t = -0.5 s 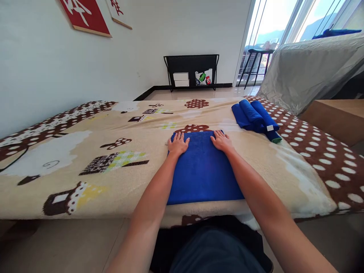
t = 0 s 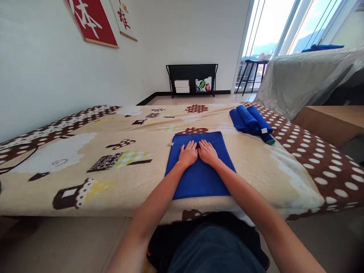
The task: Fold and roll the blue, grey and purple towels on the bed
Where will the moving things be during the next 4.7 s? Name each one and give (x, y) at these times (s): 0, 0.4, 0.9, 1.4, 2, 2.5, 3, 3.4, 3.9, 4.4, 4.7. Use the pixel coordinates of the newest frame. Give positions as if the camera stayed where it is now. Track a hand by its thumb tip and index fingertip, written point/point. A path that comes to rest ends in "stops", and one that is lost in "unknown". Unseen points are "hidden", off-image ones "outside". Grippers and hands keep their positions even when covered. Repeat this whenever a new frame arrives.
left hand: (197, 150)/(198, 144) (192, 187)/(196, 172) (161, 202)/(172, 192) (157, 198)/(164, 193) (163, 189)/(165, 188) (163, 191)/(170, 189) (194, 198)/(204, 191) (163, 200)/(170, 189) (159, 190)/(165, 186) (161, 190)/(164, 190) (185, 187)/(190, 180)
right hand: (199, 149)/(199, 143) (216, 185)/(209, 172) (244, 195)/(234, 187) (245, 193)/(238, 189) (242, 182)/(238, 180) (241, 188)/(233, 183) (211, 195)/(200, 186) (237, 194)/(230, 183) (242, 184)/(237, 181) (243, 183)/(241, 185) (218, 187)/(210, 181)

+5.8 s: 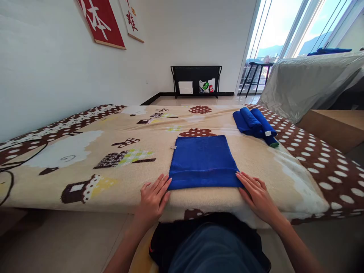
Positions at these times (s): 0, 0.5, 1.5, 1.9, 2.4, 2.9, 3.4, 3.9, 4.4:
left hand: (168, 193)/(174, 180) (169, 185)/(173, 181) (178, 184)/(183, 178) (187, 186)/(191, 179) (187, 184)/(190, 179) (189, 182)/(192, 175) (193, 179)/(195, 172) (192, 176)/(194, 170) (178, 161)/(178, 161)
right hand: (241, 190)/(236, 175) (242, 182)/(238, 178) (226, 182)/(225, 174) (220, 182)/(218, 174) (218, 182)/(218, 172) (217, 180)/(216, 172) (216, 178)/(215, 171) (216, 171)/(214, 172) (230, 160)/(231, 161)

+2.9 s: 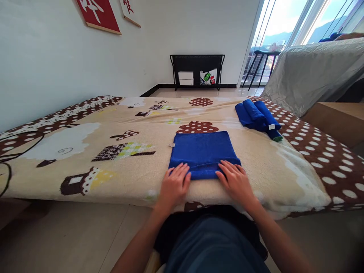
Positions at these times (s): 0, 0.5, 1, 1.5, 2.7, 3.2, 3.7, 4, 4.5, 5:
left hand: (189, 176)/(192, 169) (192, 173)/(195, 166) (191, 170)/(194, 164) (178, 155)/(178, 155) (173, 183)/(181, 173) (173, 177)/(178, 175) (183, 173)/(184, 166) (172, 148)/(173, 150) (179, 140)/(179, 141) (185, 139)/(188, 135)
right hand: (218, 174)/(217, 167) (216, 172)/(215, 165) (216, 165)/(215, 166) (231, 154)/(232, 155) (236, 180)/(229, 171) (235, 174)/(231, 171) (228, 172)/(227, 163) (230, 146)/(230, 146) (227, 137)/(226, 138) (218, 138)/(219, 132)

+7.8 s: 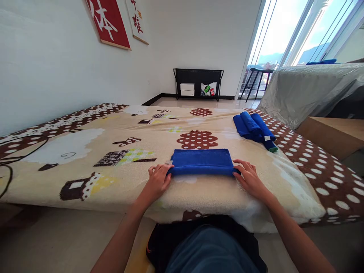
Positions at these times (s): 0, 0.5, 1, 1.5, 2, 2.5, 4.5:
blue towel: (202, 162) (202, 167) (202, 166) (201, 166) (202, 164) (201, 159) (247, 147)
left hand: (169, 175)/(174, 168) (191, 174)/(198, 166) (177, 161)/(177, 159) (175, 153)/(175, 153) (174, 178)/(182, 169) (197, 163)/(200, 154) (240, 185)/(237, 182)
right hand: (235, 174)/(232, 171) (219, 173)/(215, 166) (227, 159)/(224, 157) (227, 153)/(227, 152) (232, 177)/(222, 168) (210, 163)/(205, 153) (242, 124)/(247, 118)

